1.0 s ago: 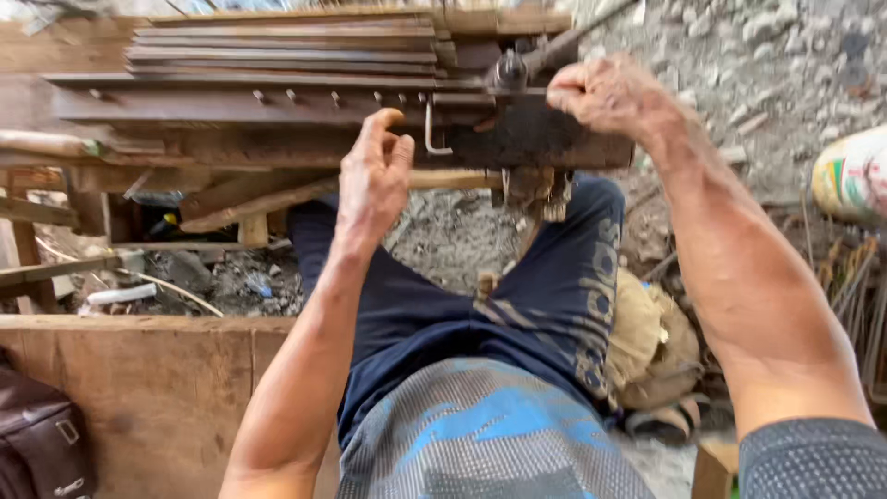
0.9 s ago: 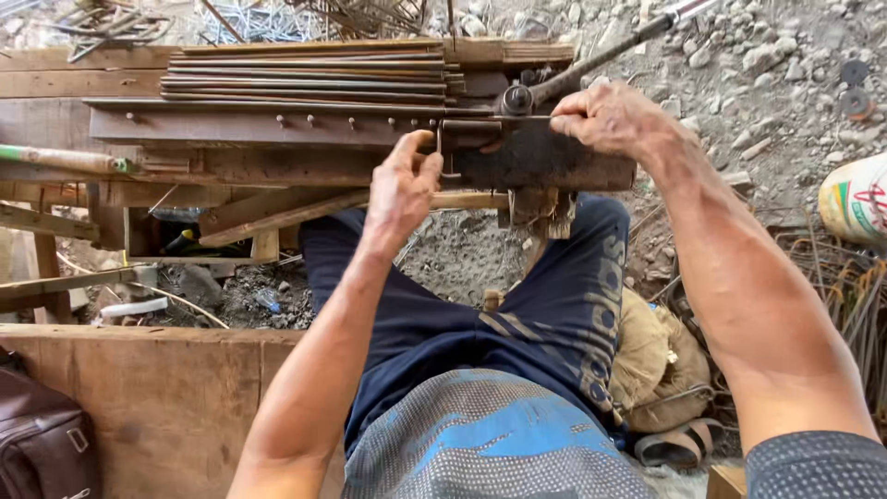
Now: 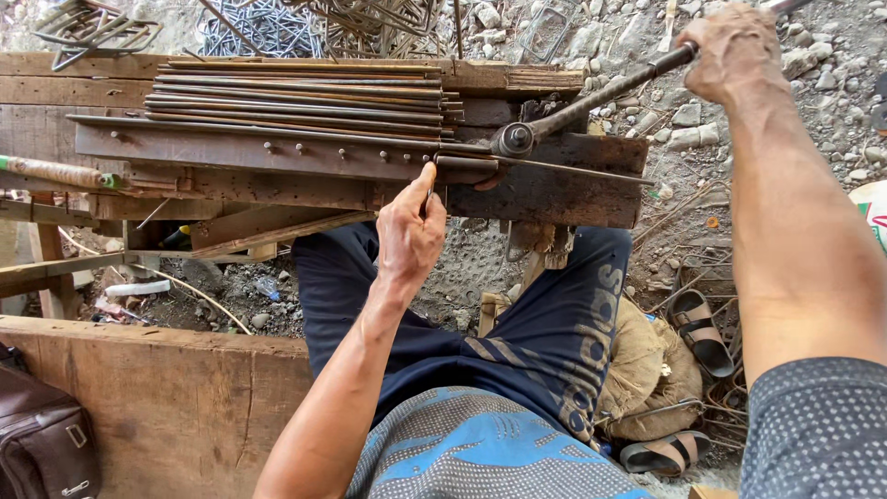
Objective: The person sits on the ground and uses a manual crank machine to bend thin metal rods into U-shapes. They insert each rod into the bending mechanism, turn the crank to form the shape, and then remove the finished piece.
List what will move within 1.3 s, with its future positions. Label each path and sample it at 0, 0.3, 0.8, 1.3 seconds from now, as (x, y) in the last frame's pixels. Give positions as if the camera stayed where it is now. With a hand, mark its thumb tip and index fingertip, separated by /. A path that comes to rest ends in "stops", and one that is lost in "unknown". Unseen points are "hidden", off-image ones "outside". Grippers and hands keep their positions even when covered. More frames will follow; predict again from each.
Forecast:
long metal bender crank handle: (679, 58) (689, 77) (710, 253) (703, 319)
left hand: (434, 196)/(430, 164) (433, 197)/(431, 165) (438, 203)/(432, 174) (493, 266)/(507, 264)
right hand: (687, 72)/(689, 65) (679, 89)/(718, 92) (687, 234)/(721, 252) (672, 279)/(701, 296)

